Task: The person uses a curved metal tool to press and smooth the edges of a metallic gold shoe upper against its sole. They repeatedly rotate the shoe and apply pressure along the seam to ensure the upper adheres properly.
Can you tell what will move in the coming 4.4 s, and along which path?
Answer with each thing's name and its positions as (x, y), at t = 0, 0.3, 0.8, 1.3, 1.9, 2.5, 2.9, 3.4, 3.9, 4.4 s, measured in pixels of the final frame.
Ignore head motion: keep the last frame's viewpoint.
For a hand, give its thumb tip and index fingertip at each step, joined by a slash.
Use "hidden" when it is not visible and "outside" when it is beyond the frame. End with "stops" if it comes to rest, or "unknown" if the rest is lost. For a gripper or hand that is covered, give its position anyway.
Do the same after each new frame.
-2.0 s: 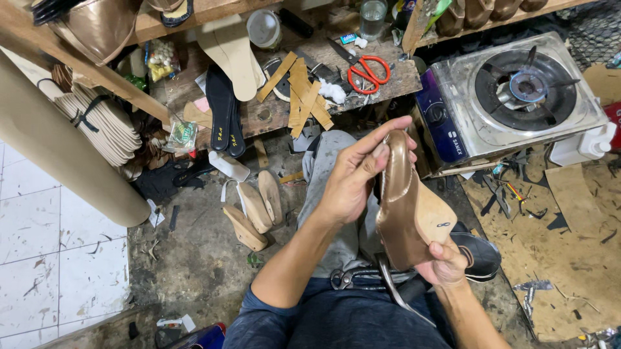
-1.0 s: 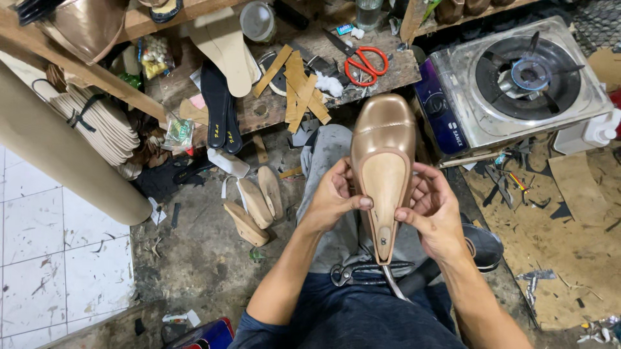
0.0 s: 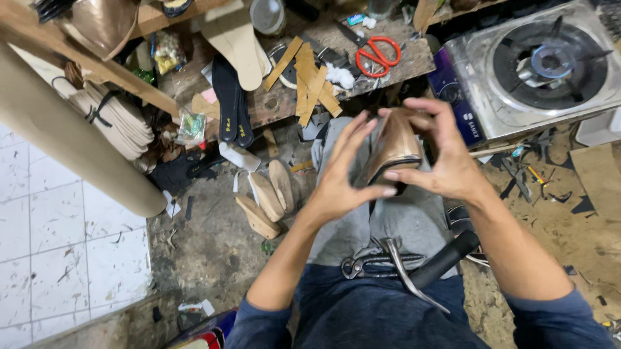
metallic gold shoe on wooden last: (393, 153) (379, 163) (379, 173) (379, 176) (378, 179) (386, 177) (382, 178) (383, 180) (380, 148) (385, 102)
left hand: (381, 189)/(368, 131) (383, 175)/(383, 120) (376, 163)/(383, 128) (379, 160)/(382, 132) (383, 171)/(384, 136) (396, 198)/(390, 127) (390, 170)/(396, 136) (391, 167)/(397, 140) (388, 156)/(384, 106) (401, 120)/(389, 66)
right hand: (387, 177)/(407, 104) (380, 170)/(401, 120) (401, 159)/(395, 146) (400, 168)/(395, 154) (403, 175)/(395, 158) (406, 172)/(401, 155) (402, 170)/(406, 160) (403, 170)/(403, 159) (391, 225)/(397, 220) (364, 286)/(370, 272)

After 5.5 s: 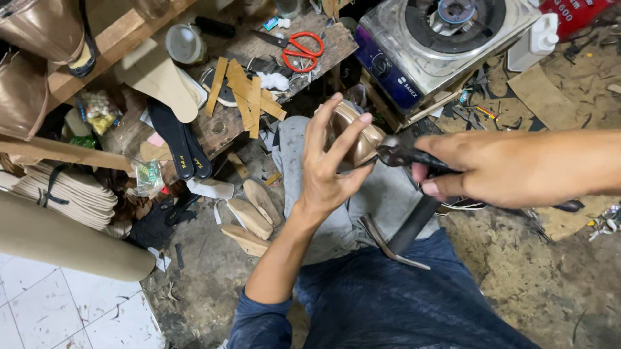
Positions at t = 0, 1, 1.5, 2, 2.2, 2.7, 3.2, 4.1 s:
metallic gold shoe on wooden last: (353, 136) (308, 95) (306, 88) (303, 114) (327, 158) (338, 171) (307, 126) (319, 150)
dark metal pincers: (427, 162) (338, 116) (332, 102) (342, 206) (346, 235) stops
left hand: (369, 162)/(368, 117) (318, 105)/(301, 62) (316, 102)/(306, 59) (293, 98)/(272, 61) (315, 132)/(305, 100) (327, 159)/(322, 130) (312, 137)/(289, 99) (320, 161)/(306, 133)
right hand: (424, 189)/(417, 173) (347, 137)/(344, 132) (341, 127)/(352, 122) (345, 212)/(344, 206) (353, 182)/(353, 175) (342, 158)/(332, 130) (318, 142)/(314, 103) (342, 183)/(353, 145)

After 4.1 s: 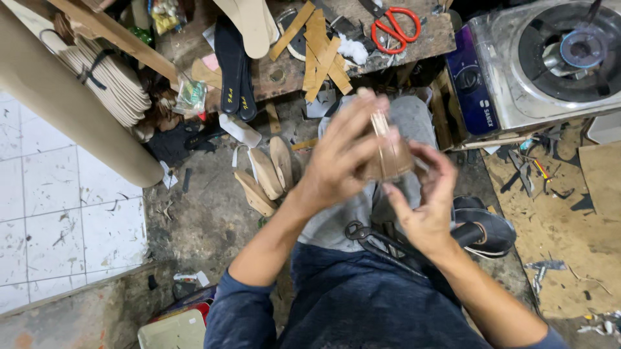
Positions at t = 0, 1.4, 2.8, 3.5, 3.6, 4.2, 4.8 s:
metallic gold shoe on wooden last: (386, 150) (382, 70) (377, 90) (386, 122) (386, 124) (391, 119) (395, 113)
dark metal pincers: (378, 244) (432, 106) (368, 262) (353, 264) (352, 267) (414, 174) (423, 138)
left hand: (381, 161)/(390, 132) (388, 92)/(398, 31) (373, 104)/(377, 53) (353, 132)/(329, 116) (352, 139)/(339, 119) (375, 133)/(387, 102) (376, 128)/(384, 97)
right hand: (391, 191)/(421, 159) (405, 135)/(408, 124) (391, 104)/(387, 61) (355, 263)/(355, 244) (352, 265)/(354, 248) (408, 175)/(403, 165) (403, 140)/(411, 149)

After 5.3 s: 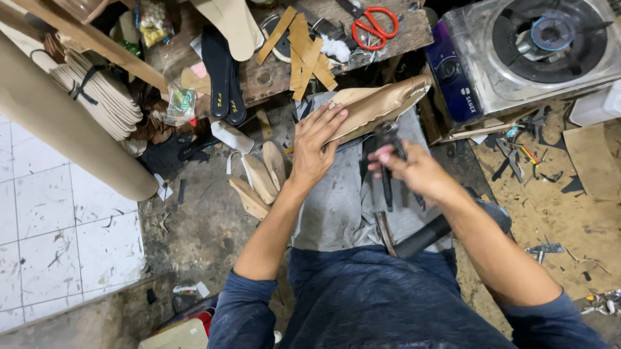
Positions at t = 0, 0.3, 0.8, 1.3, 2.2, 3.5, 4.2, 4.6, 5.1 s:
metallic gold shoe on wooden last: (370, 111) (371, 112) (376, 113) (373, 106) (380, 106) (378, 105) (381, 106) (385, 106) (389, 107)
dark metal pincers: (392, 157) (370, 149) (370, 153) (371, 146) (388, 134) (400, 116) (409, 124) (413, 125) (356, 251)
left hand: (339, 137)/(345, 111) (339, 139)/(346, 112) (343, 143)/(351, 113) (355, 125)/(355, 95) (364, 122)/(371, 89) (377, 112)/(381, 80) (386, 110)/(388, 86) (392, 110)/(388, 89) (398, 112)/(391, 88)
right hand: (383, 155)/(380, 154) (364, 163)/(370, 157) (366, 163)/(379, 159) (380, 159)/(385, 152) (394, 148)/(403, 141) (421, 141)/(418, 126) (419, 141)/(421, 129) (423, 141)/(422, 129) (404, 254)/(394, 232)

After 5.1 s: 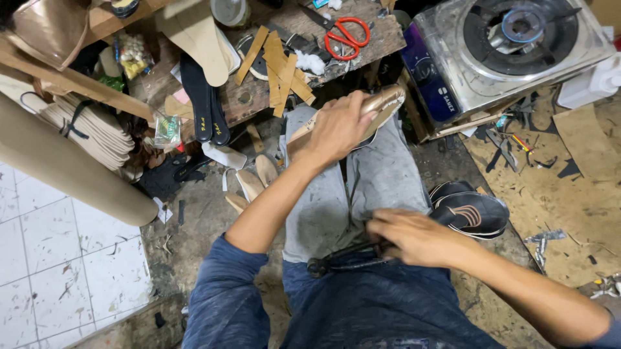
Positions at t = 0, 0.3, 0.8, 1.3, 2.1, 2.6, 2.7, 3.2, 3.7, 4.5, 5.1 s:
metallic gold shoe on wooden last: (365, 115) (360, 126) (361, 123) (356, 125) (356, 124) (349, 124) (350, 123) stops
curved metal hammer with black handle: (435, 221) (421, 262) (567, 171) (411, 123) (390, 147) (424, 149) (381, 147) (370, 140) (359, 146) (411, 141) (416, 121)
left hand: (373, 120)/(364, 96) (351, 155)/(351, 105) (355, 143)/(358, 106) (353, 142)/(356, 107) (355, 141)/(352, 109) (318, 139)/(309, 115) (316, 138)/(307, 114) (315, 135)/(308, 111) stops
right hand: (394, 260)/(382, 238) (446, 255)/(412, 240) (489, 146)/(495, 126) (398, 137)/(405, 126) (381, 154)/(385, 149) (381, 150)/(384, 140) (367, 155)/(370, 144) (352, 151)/(355, 147) (355, 156)/(356, 147) (386, 142)/(391, 138) (400, 133)/(406, 136)

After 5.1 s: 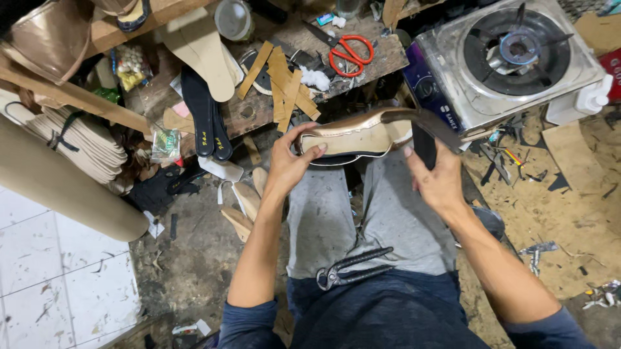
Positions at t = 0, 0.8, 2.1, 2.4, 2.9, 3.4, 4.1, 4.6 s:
metallic gold shoe on wooden last: (358, 137) (361, 137) (361, 151) (359, 150) (355, 154) (357, 135) (353, 140) (359, 139)
dark metal pincers: (349, 269) (349, 269) (349, 269) (349, 269) (349, 269) (345, 272) (377, 192) (373, 182)
curved metal hammer with black handle: (424, 141) (454, 156) (431, 166) (418, 171) (457, 206) (448, 275) stops
left hand: (322, 150)/(315, 126) (323, 151)/(315, 126) (338, 174)/(331, 138) (336, 175)/(329, 139) (327, 177)/(317, 138) (394, 136)/(422, 89) (338, 147)/(341, 127) (337, 138)/(336, 133)
right hand: (408, 152)/(414, 155) (418, 145)/(418, 143) (417, 168)/(435, 151) (409, 170)/(418, 149) (438, 211)/(433, 196) (366, 266)/(370, 251) (368, 192)/(371, 195) (367, 179)/(363, 180)

